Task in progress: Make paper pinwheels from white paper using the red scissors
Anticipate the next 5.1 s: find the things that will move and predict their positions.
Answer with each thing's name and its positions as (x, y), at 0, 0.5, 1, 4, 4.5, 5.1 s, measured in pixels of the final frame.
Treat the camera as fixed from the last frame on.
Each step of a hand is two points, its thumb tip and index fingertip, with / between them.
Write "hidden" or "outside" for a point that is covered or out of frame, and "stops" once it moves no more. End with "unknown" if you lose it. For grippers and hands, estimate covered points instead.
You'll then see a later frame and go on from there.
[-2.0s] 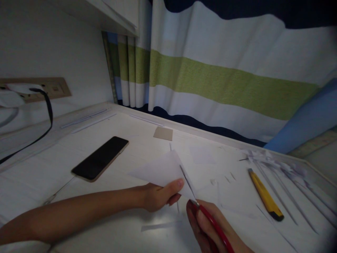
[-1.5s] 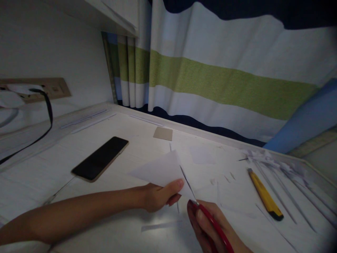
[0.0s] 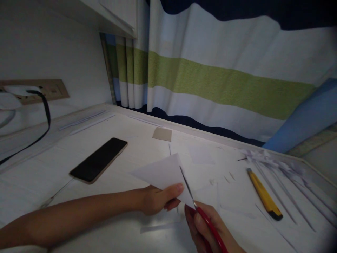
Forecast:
left hand: (185, 183)/(164, 208) (179, 192)/(170, 204) (176, 172)/(169, 195) (180, 177)/(169, 202) (180, 179)/(170, 205) (182, 180)/(169, 206)

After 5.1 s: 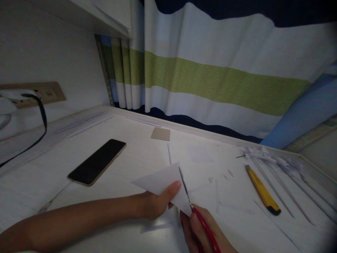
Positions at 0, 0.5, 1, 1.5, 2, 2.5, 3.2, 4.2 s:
red-handled scissors: (194, 209) (193, 209) (194, 210) (194, 209) (194, 208) (192, 205) (208, 190) (214, 192)
folded white paper triangle: (164, 181) (164, 181) (164, 181) (165, 184) (167, 185) (167, 187) (177, 203) (182, 197)
left hand: (181, 179)/(169, 206) (181, 179)/(168, 206) (180, 179)/(169, 207) (182, 184)/(170, 210) (183, 185)/(170, 211) (183, 186)/(171, 212) (194, 213)/(186, 238) (189, 179)/(195, 192)
right hand: (190, 217)/(177, 226) (189, 215)/(177, 216) (192, 219)/(179, 206) (194, 215)/(176, 203) (190, 212)/(176, 219) (187, 207)/(181, 224) (190, 196)/(193, 199) (196, 188)/(198, 197)

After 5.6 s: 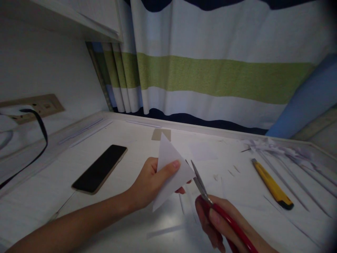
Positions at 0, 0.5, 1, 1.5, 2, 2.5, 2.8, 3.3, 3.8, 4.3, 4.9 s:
red-handled scissors: (213, 205) (211, 203) (211, 202) (210, 201) (209, 201) (209, 200) (209, 200) (209, 199) (208, 200) (210, 199) (206, 199)
folded white paper triangle: (171, 168) (171, 165) (171, 165) (171, 166) (172, 166) (171, 166) (171, 166) (171, 167) (171, 166) (171, 168) (176, 176)
left hand: (180, 162)/(190, 172) (180, 162)/(189, 172) (182, 163)/(188, 176) (183, 163)/(188, 178) (183, 163)/(188, 177) (181, 163)/(186, 178) (182, 163)/(187, 176) (182, 162)/(187, 176) (180, 164)/(187, 175) (181, 163)/(189, 177) (186, 171)/(191, 190)
right hand: (205, 211)/(205, 226) (204, 209)/(208, 227) (205, 207)/(208, 226) (204, 206)/(210, 229) (202, 204)/(209, 226) (201, 205)/(210, 227) (201, 205)/(211, 227) (200, 206)/(212, 228) (198, 206)/(210, 228) (206, 207)/(202, 217) (201, 204)/(203, 227)

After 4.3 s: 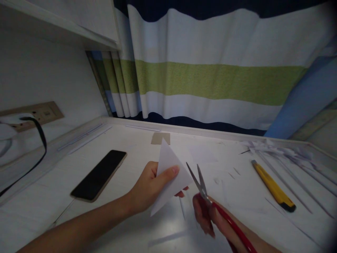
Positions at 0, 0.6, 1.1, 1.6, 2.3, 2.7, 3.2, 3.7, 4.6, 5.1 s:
folded white paper triangle: (171, 173) (175, 181) stops
left hand: (180, 168)/(188, 182) (185, 176)/(190, 195) (184, 177)/(189, 196) (184, 175)/(189, 197) (185, 175)/(188, 199) (182, 173)/(187, 192) (184, 175)/(188, 195) (185, 175)/(189, 196) stops
right hand: (206, 213)/(203, 224) (201, 209)/(204, 234) (201, 208)/(206, 233) (202, 210)/(207, 234) (201, 209)/(208, 234) (205, 210)/(205, 232) (203, 208)/(203, 230) (203, 208)/(205, 232) (203, 207)/(211, 232) (201, 207)/(211, 232)

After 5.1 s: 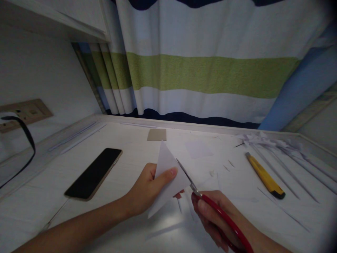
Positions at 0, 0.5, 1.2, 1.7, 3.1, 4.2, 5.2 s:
folded white paper triangle: (168, 175) (168, 175) (168, 176) (168, 177) (170, 178) (172, 182) (174, 189)
left hand: (179, 171)/(181, 192) (179, 170)/(182, 190) (178, 170)/(182, 190) (178, 171)/(183, 189) (179, 173)/(183, 193) (182, 177)/(186, 197) (185, 182)/(188, 202)
right hand: (194, 200)/(205, 223) (193, 199)/(204, 224) (194, 200)/(199, 218) (196, 202)/(195, 220) (192, 205)/(187, 215) (191, 196)/(194, 216) (193, 200)/(185, 216)

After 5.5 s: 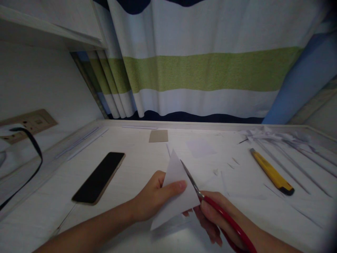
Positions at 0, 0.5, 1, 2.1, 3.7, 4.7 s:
red-handled scissors: (203, 197) (203, 197) (203, 197) (220, 177) hidden (201, 218)
folded white paper triangle: (176, 190) (177, 192) (177, 191) (184, 218) (179, 222) (177, 217)
left hand: (186, 184)/(192, 204) (188, 185)/(192, 204) (188, 186)/(193, 204) (197, 218)/(204, 221) (171, 174)/(163, 196) (171, 172)/(167, 193)
right hand: (197, 200)/(189, 218) (198, 202)/(190, 220) (196, 201)/(188, 220) (200, 188)/(198, 185) unknown

